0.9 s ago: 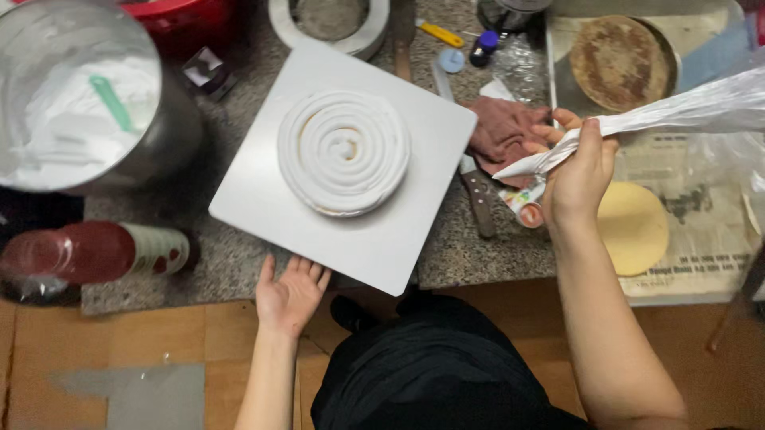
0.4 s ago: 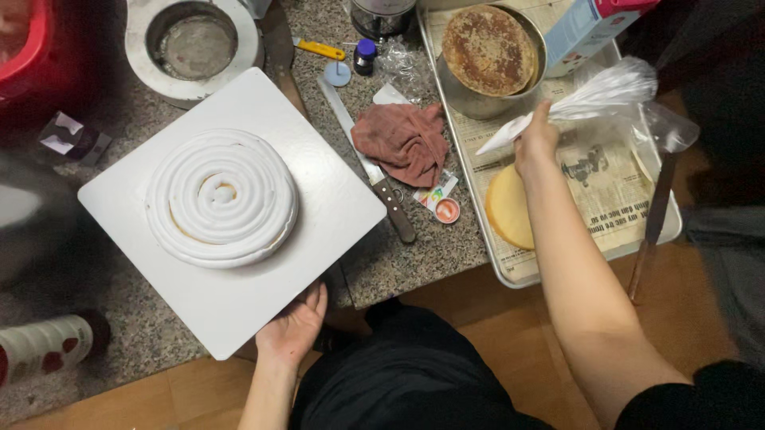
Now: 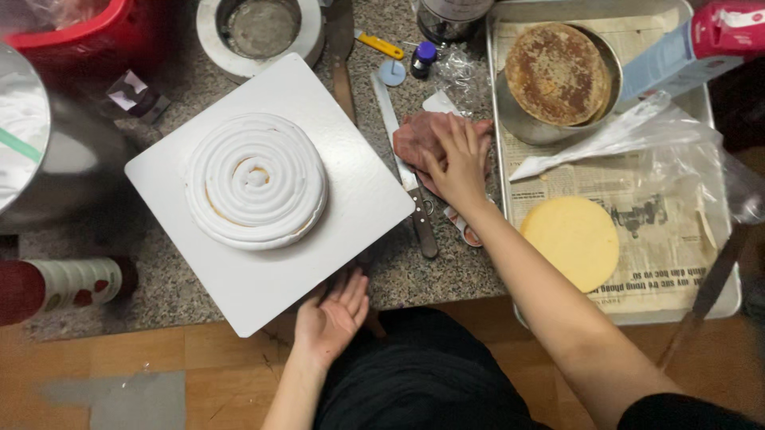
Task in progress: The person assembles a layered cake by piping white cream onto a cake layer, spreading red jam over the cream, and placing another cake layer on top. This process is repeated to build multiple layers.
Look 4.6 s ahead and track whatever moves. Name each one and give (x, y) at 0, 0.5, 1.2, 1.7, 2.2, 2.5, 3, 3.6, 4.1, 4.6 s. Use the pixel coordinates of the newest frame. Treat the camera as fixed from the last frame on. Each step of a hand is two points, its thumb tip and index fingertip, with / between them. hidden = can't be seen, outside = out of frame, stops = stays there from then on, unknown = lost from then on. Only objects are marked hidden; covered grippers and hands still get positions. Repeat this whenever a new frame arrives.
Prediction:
reddish-pink cloth: (428, 141) (442, 109) (452, 76) (428, 139) stops
red jam bottle: (62, 287) (62, 287) (62, 287) (62, 287) (29, 290) (27, 331) (90, 307) (122, 286) (133, 287) (137, 278)
cream-topped cake on square white board: (261, 186) (261, 186) (261, 186) (261, 186) (261, 186) (261, 186) (260, 199) (243, 195) (234, 215) (234, 215)
left hand: (323, 282)/(348, 269) (460, 184)/(467, 168) (441, 130)/(471, 127) (249, 307)/(274, 298) (81, 282)/(0, 287) (80, 346)/outside (129, 345)/(59, 270) (165, 320)/(109, 248) (177, 323)/(124, 246) (165, 311)/(122, 227)
right hand: (429, 155)/(438, 127) (480, 88)/(470, 129) (462, 68)/(471, 71) (391, 138)/(386, 125) (251, 267)/(234, 271) (353, 230)/(347, 217) (354, 182)/(337, 164) (343, 199)/(337, 167) stops

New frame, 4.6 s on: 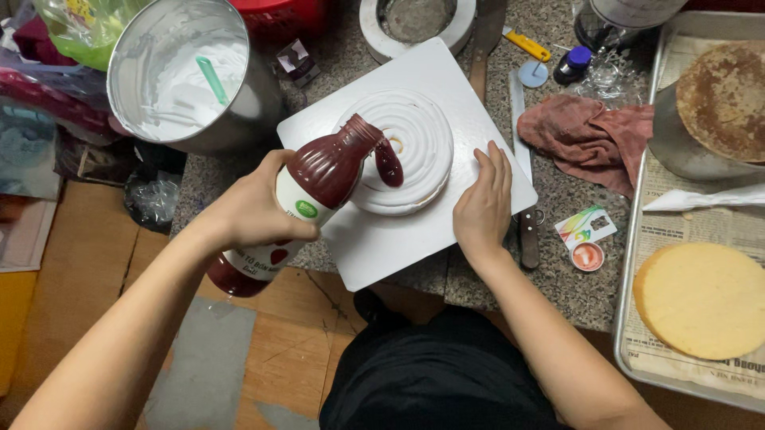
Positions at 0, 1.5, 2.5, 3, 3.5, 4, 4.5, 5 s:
red jam bottle: (299, 203) (446, 317) (571, 317) (582, 310) (594, 307) (595, 303) (603, 290) (613, 277)
white bottle cap with red-stained inside: (587, 256) (568, 254) (714, 313) (695, 299) (709, 312) (721, 320) (740, 299) (732, 277)
left hand: (313, 236)/(294, 160) (437, 342)/(464, 295) (574, 369)/(587, 273) (571, 357)/(588, 267) (576, 349)/(609, 266) (579, 345)/(611, 260) (587, 333)/(615, 248) (598, 319)/(628, 236)
right hand: (477, 183)/(480, 152) (547, 259)/(586, 257) (739, 352)/(715, 295) (722, 304)/(735, 286) (745, 294)/(734, 312) (749, 362)/(737, 296) outside (723, 308)/(750, 246)

